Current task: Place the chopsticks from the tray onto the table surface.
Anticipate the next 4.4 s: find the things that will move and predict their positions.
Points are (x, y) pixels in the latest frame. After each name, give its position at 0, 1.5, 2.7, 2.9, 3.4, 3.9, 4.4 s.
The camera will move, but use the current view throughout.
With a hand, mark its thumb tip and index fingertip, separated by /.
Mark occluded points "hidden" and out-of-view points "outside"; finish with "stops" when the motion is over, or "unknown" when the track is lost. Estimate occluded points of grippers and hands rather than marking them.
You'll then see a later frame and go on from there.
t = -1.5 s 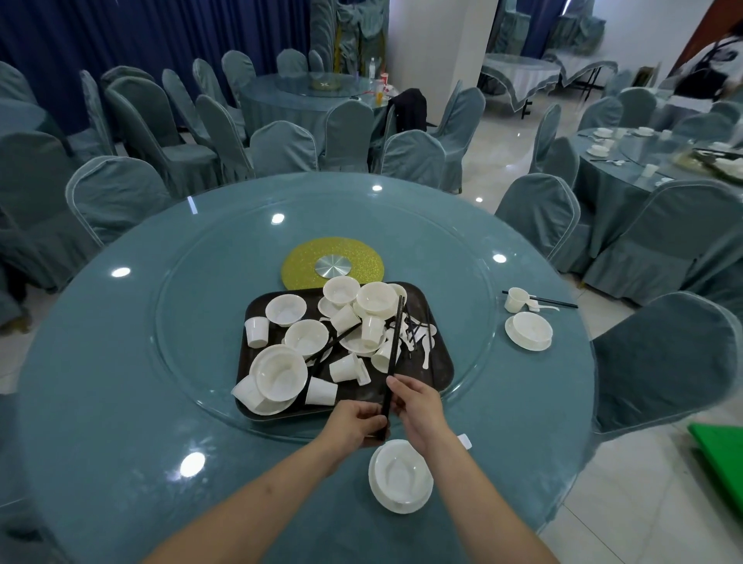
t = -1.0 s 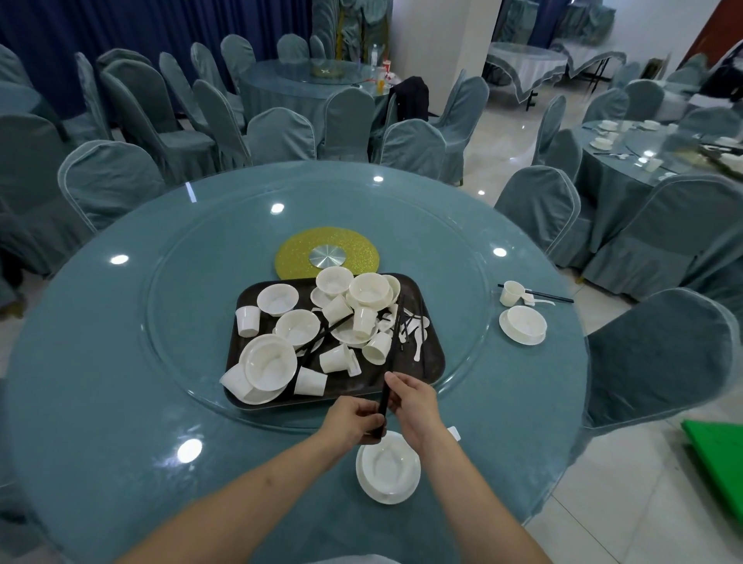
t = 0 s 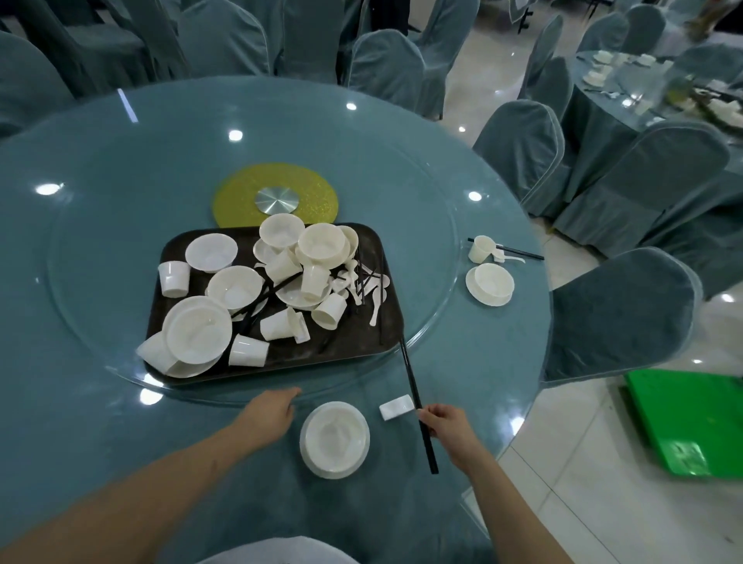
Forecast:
pair of black chopsticks: (419, 407) (415, 418) (390, 404) stops
left hand: (291, 402)/(298, 384) (288, 404)/(296, 384) (284, 398)/(292, 381) (284, 389)/(291, 379) (282, 380)/(280, 392) (288, 379)/(278, 401) (290, 384)/(282, 394)
right hand: (417, 417)/(421, 428) (421, 437)/(424, 436) (417, 406)/(420, 411) (404, 387)/(405, 388) (374, 337)/(376, 338) (370, 309)/(377, 311) (376, 321)/(376, 317)

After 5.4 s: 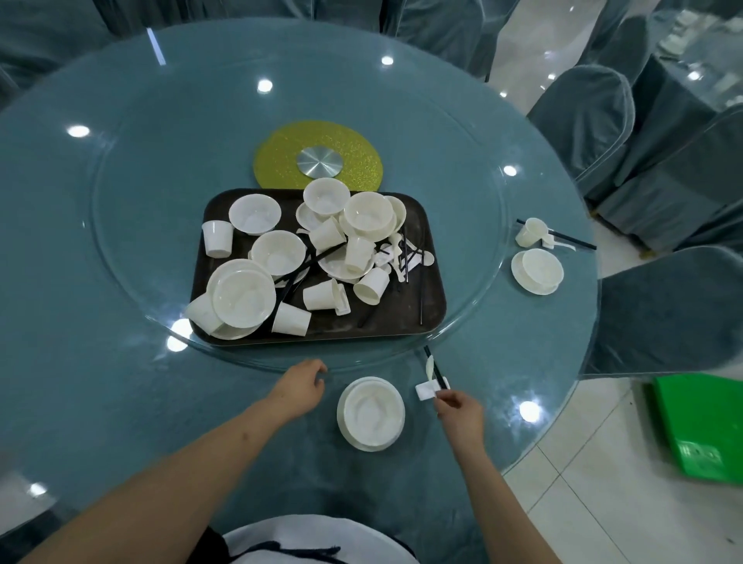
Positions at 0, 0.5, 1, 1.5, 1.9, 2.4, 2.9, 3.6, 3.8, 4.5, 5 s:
white ceramic spoon: (431, 372) (427, 385) (427, 388) (427, 389) (427, 388) (430, 404) stops
white ceramic cup: (371, 286) (371, 286) (371, 286) (371, 286) (371, 286) (371, 286) (371, 286) (372, 292) (380, 292) (415, 343) (409, 366)
right hand: (436, 404)/(434, 398) (437, 413)/(432, 410) (438, 420)/(434, 413) (435, 416)/(434, 413) (432, 398)/(434, 393) (401, 344)/(403, 340) (376, 297)/(383, 299) (388, 292)/(388, 297) (393, 298)/(392, 303) (429, 354)/(429, 358) (421, 375)/(422, 381)

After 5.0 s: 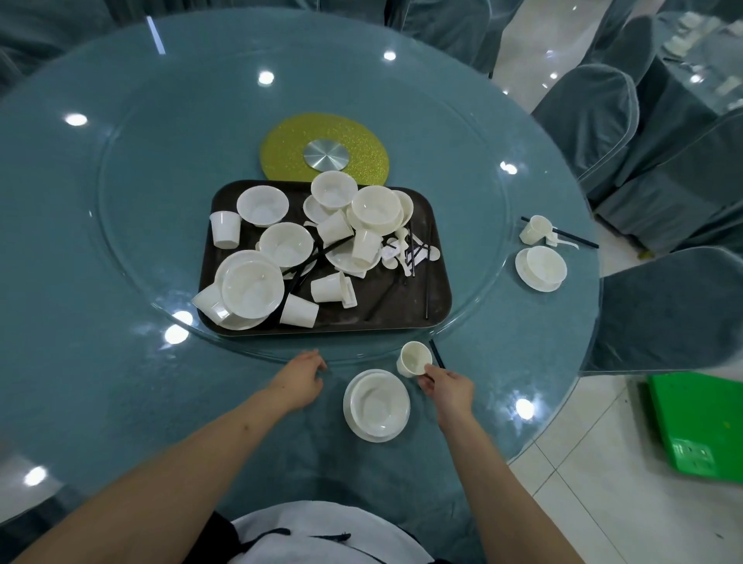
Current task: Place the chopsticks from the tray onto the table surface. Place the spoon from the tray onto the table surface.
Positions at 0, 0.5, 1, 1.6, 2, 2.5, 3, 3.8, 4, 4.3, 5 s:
left hand: (318, 372)/(325, 360) (317, 374)/(324, 363) (320, 374)/(325, 365) (311, 316)/(308, 318) (286, 262)/(282, 241) (282, 253)/(259, 181) (287, 511)/(238, 376) unknown
right hand: (427, 368)/(428, 374) (423, 376)/(424, 382) (433, 375)/(437, 385) (425, 322)/(421, 327) (388, 284)/(402, 264) (402, 279)/(439, 220) (457, 462)/(506, 372) outside outside unknown

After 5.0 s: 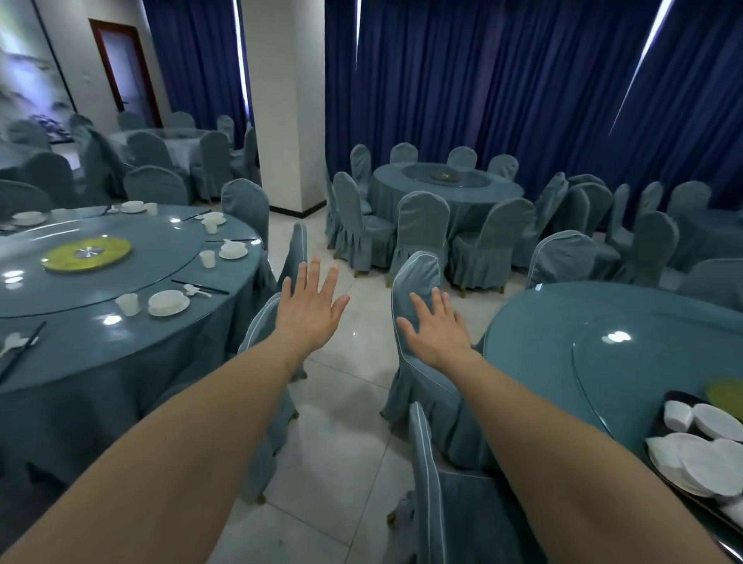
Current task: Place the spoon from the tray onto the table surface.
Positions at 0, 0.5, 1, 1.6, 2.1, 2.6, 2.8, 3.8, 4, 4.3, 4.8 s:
left hand: (344, 292)/(331, 262) (332, 260)/(322, 236) (348, 225)/(342, 207) (399, 215)/(397, 201) (441, 213)/(443, 202) (492, 221)/(499, 210) (520, 232)/(529, 220) (592, 298)/(607, 292) (591, 310)/(607, 305) (592, 331)/(608, 330) (588, 371)/(604, 376)
right hand: (403, 317)/(416, 292) (381, 273)/(394, 256) (395, 232)/(407, 221) (437, 226)/(451, 219) (473, 224)/(489, 219) (522, 238)/(543, 236) (550, 253)/(574, 252) (614, 336)/(642, 348) (611, 347)/(638, 360) (605, 368)/(630, 383) (602, 400)/(624, 421)

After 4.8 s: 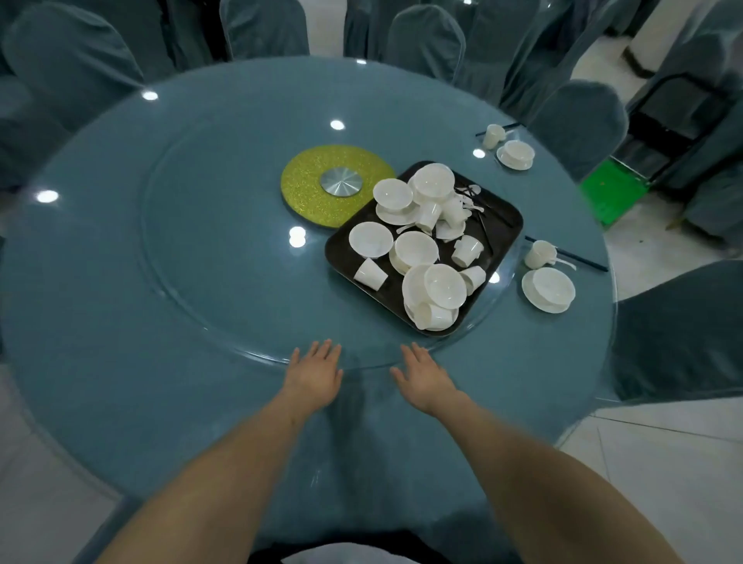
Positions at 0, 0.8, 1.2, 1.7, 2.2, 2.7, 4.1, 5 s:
white ceramic bowl: (443, 286) (443, 286) (443, 286) (443, 286) (443, 286) (443, 286) (443, 286) (307, 318)
small white plate: (427, 287) (427, 287) (427, 287) (427, 287) (427, 287) (427, 287) (427, 287) (295, 306)
left hand: (340, 367)/(336, 342) (320, 378)/(331, 350) (315, 372)/(320, 359) (318, 379)/(330, 352) (292, 381)/(299, 353) (266, 370)/(270, 348) (256, 290)/(250, 290) (268, 295)/(272, 296)
right hand: (395, 368)/(406, 346) (381, 384)/(395, 352) (360, 392)/(369, 356) (369, 395)/(363, 380) (403, 368)/(403, 354) (395, 374)/(398, 345) (350, 314)/(348, 308) (326, 291)/(329, 301)

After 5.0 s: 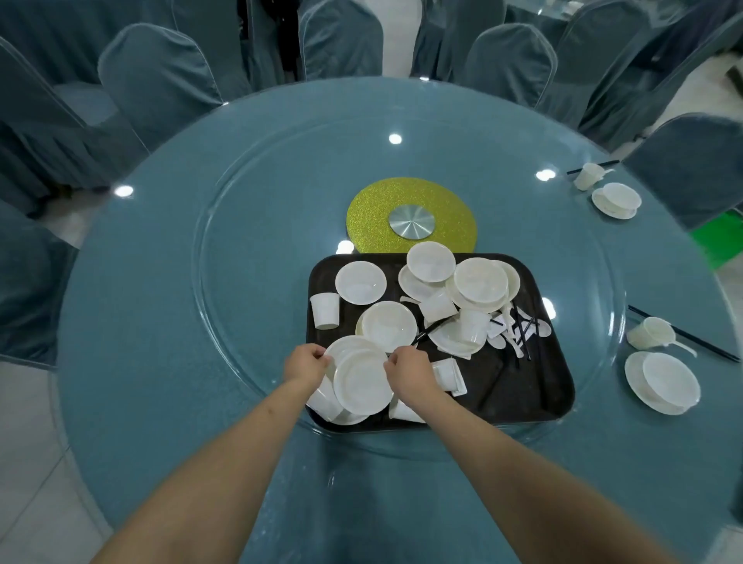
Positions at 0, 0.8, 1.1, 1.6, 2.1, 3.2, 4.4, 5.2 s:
white ceramic bowl: (363, 381) (401, 363) (412, 386) (459, 450) (520, 518) (518, 542) (498, 524) (498, 524)
small white plate: (352, 365) (373, 374) (397, 402) (449, 461) (507, 528) (516, 557) (493, 532) (493, 532)
left hand: (326, 357)/(329, 357) (331, 344)/(334, 343) (347, 355)/(349, 354) (386, 368)/(387, 385) (444, 446)/(441, 453) (469, 516)/(458, 515) (439, 467)/(440, 477) (453, 429)/(454, 419)
right hand: (392, 362)/(395, 374) (416, 345)/(420, 349) (423, 357)/(424, 363) (456, 389)/(457, 388) (513, 466)/(512, 459) (529, 539)/(528, 532) (556, 493)/(555, 496) (514, 397)/(516, 395)

